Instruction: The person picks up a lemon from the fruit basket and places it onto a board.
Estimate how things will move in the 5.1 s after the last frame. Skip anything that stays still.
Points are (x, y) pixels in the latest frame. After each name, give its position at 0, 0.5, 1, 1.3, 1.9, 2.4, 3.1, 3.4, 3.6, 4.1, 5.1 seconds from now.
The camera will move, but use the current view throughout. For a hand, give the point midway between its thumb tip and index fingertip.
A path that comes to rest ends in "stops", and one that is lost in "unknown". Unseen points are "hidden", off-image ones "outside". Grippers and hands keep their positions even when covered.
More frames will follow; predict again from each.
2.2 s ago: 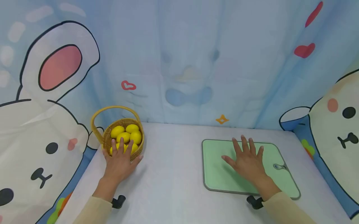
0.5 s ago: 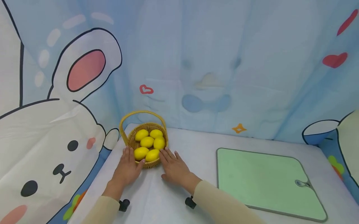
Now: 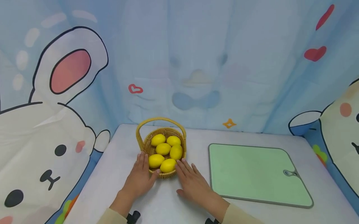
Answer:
wicker basket with handle: (164, 151) (180, 161) stops
yellow lemon: (168, 166) (168, 166) (168, 166) (168, 166) (168, 166) (168, 166) (173, 177) (172, 176) (173, 173) (179, 164) (187, 165)
left hand: (164, 160) (178, 172) stops
right hand: (186, 176) (203, 192) (203, 191) (203, 190) (199, 169) (189, 167) (180, 175) (180, 175) (180, 171) (188, 160) (196, 161)

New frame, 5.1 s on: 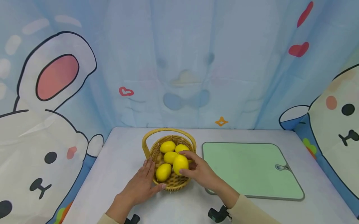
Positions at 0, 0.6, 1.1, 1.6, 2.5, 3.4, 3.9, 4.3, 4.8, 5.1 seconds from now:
yellow lemon: (181, 165) (206, 162) (218, 151) stops
right hand: (189, 160) (212, 158) (223, 147) (222, 149) (221, 150) (225, 151) (221, 148) (206, 152) (178, 159) (174, 161)

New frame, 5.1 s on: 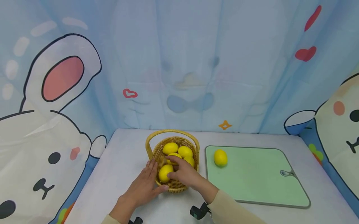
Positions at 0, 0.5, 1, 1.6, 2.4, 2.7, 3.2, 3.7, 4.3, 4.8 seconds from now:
yellow lemon: (165, 174) (163, 175) (164, 176) (167, 171) (175, 163) (177, 165) (182, 166) (191, 167) (234, 154) (240, 157)
right hand: (176, 164) (170, 169) (171, 175) (172, 168) (182, 161) (184, 161) (190, 163) (200, 164) (239, 150) (245, 152)

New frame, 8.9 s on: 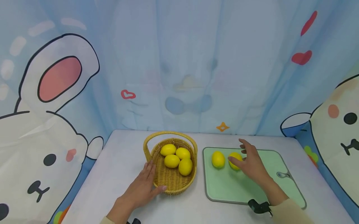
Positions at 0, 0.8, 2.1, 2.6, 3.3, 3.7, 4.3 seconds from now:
yellow lemon: (185, 167) (185, 167) (167, 180) (169, 175) (182, 164) (195, 167) (238, 154)
right hand: (241, 147) (195, 167) (175, 179) (176, 173) (190, 162) (203, 164) (245, 152)

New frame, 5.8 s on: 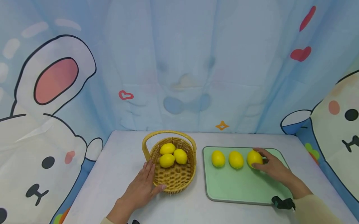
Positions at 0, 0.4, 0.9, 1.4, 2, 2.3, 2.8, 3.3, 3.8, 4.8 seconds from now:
yellow lemon: (167, 161) (167, 161) (167, 161) (167, 161) (167, 161) (167, 161) (167, 161) (167, 161) (167, 161) (160, 171)
right hand: (259, 155) (259, 155) (259, 155) (260, 154) (261, 153) (261, 149) (238, 150) (207, 161) (179, 158) (167, 166)

